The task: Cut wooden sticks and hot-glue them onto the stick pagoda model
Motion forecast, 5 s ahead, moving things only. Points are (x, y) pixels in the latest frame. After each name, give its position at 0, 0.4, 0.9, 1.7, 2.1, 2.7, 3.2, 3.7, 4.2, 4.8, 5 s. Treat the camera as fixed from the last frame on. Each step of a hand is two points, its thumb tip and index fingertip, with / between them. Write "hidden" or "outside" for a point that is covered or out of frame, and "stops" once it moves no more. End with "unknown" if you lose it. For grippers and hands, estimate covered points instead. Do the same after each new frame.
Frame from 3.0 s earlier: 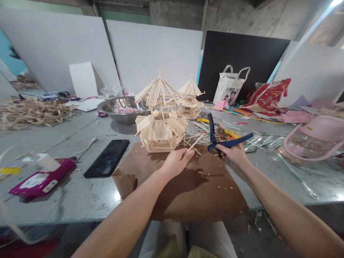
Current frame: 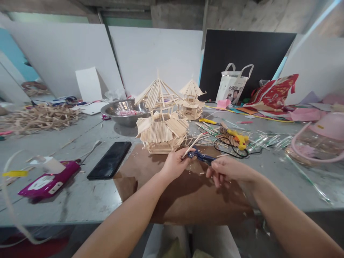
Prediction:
blue-handled cutters: (203, 157) (202, 154) (212, 147) (207, 149) stops
long wooden stick: (189, 149) (188, 148) (185, 151) hidden hidden (178, 174) stops
short wooden stick: hidden hidden hidden hidden hidden hidden hidden (198, 156) (202, 154) (161, 122) (161, 114)
left hand: (193, 157)/(195, 151) (193, 155)/(194, 150) (189, 155)/(189, 154) (196, 160)/(195, 162) (195, 160)/(191, 162) (193, 162)/(190, 163) (192, 161)/(190, 163) (196, 160)/(193, 166) (196, 159)/(195, 158) (166, 128)/(167, 134) (159, 115)/(160, 121)
right hand: (213, 158)/(211, 174) (207, 169)/(197, 147) (212, 152)/(216, 140) (201, 159)/(197, 154) (200, 160)/(197, 155) (200, 160)/(202, 162) (199, 158)/(202, 162) (204, 156)/(204, 162) (206, 149)/(205, 149) (202, 156)/(199, 155) (200, 159)/(198, 158)

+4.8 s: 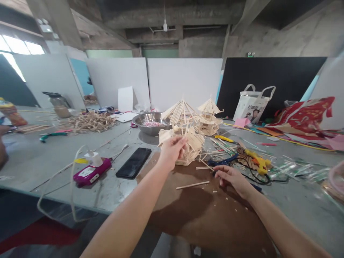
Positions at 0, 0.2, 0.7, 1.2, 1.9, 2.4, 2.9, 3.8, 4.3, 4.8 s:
yellow hot glue gun: (259, 161) (259, 161) (259, 161) (259, 161) (259, 161) (259, 161) (259, 161) (259, 161) (258, 157) (264, 146)
short wooden stick: (184, 135) (184, 128) (183, 126) (182, 128) (182, 128) (182, 129) (183, 128) (200, 154) (202, 160) (200, 162)
left hand: (188, 140)/(188, 145) (183, 129)/(182, 134) (181, 124)/(181, 127) (181, 124)/(180, 127) (181, 123)/(180, 126) (179, 124)/(181, 126) (180, 123)/(180, 126) (199, 160)/(197, 164) (198, 168)/(196, 172) (197, 167)/(195, 171)
right hand: (218, 172)/(215, 170) (216, 175)/(214, 173) (220, 172)/(216, 170) (221, 172)/(217, 171) (221, 172)/(218, 171) (221, 173)/(218, 172) (221, 173)/(218, 172) (243, 156)/(242, 158) (258, 157)/(264, 162) (268, 151)/(264, 155)

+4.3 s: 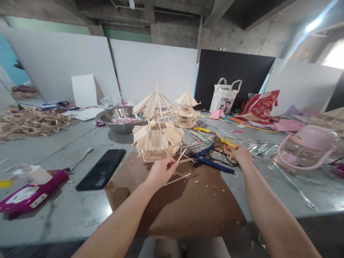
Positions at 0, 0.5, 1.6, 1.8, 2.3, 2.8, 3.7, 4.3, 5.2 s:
yellow hot glue gun: (230, 145) (234, 135) (199, 160) (197, 162) (197, 162) (201, 158) (196, 163) (200, 159) (205, 153)
right hand: (230, 144)/(235, 148) (237, 139)/(235, 142) (197, 168)/(201, 166) (196, 169)/(201, 168) (195, 169)/(201, 168) (197, 166)/(201, 165) (194, 169)/(198, 168) (197, 165)/(201, 164) (200, 159)/(200, 157)

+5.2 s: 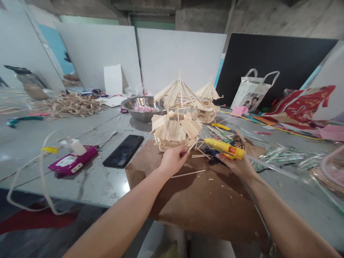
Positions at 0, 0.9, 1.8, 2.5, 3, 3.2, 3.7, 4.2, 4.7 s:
yellow hot glue gun: (227, 149) (236, 133) (199, 101) (202, 101) (235, 136) (235, 142) (232, 145) stops
short wooden stick: (192, 146) (186, 138) (177, 132) (177, 132) (176, 112) (174, 108) stops
left hand: (187, 153)/(186, 156) (184, 146)/(183, 150) (178, 143)/(179, 147) (178, 143)/(179, 147) (178, 121)/(174, 127) (177, 115)/(173, 119) (175, 110)/(174, 115) (174, 108)/(173, 112) (175, 108)/(172, 111)
right hand: (218, 156)/(217, 153) (224, 141)/(223, 140) (190, 112)/(196, 113) (193, 111)/(198, 112) (229, 141)/(225, 146) (229, 147)/(225, 151) (227, 151)/(223, 155) stops

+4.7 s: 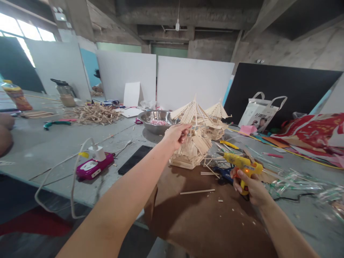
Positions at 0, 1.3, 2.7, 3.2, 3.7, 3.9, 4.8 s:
yellow hot glue gun: (243, 165) (244, 165) (244, 165) (244, 166) (244, 166) (247, 165) (254, 161)
left hand: (191, 125)/(189, 128) (191, 126)/(187, 131) (189, 126)/(186, 134) (188, 125)/(186, 133) (189, 125)/(186, 133) (188, 128)/(186, 138) (213, 183)/(212, 182)
right hand: (238, 172)/(234, 175) (238, 173)/(234, 176) (238, 173)/(233, 176) (238, 173)/(233, 176) (239, 173)/(234, 175) (241, 171)/(237, 174) (249, 164)/(243, 166)

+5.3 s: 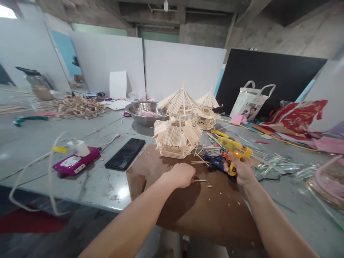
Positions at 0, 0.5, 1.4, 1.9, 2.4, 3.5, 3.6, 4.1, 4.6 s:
long wooden stick: (192, 181) (184, 137) (178, 116) stops
left hand: (192, 181)/(191, 180) (186, 141)/(188, 144) (179, 121)/(181, 122) (178, 121)/(182, 120) stops

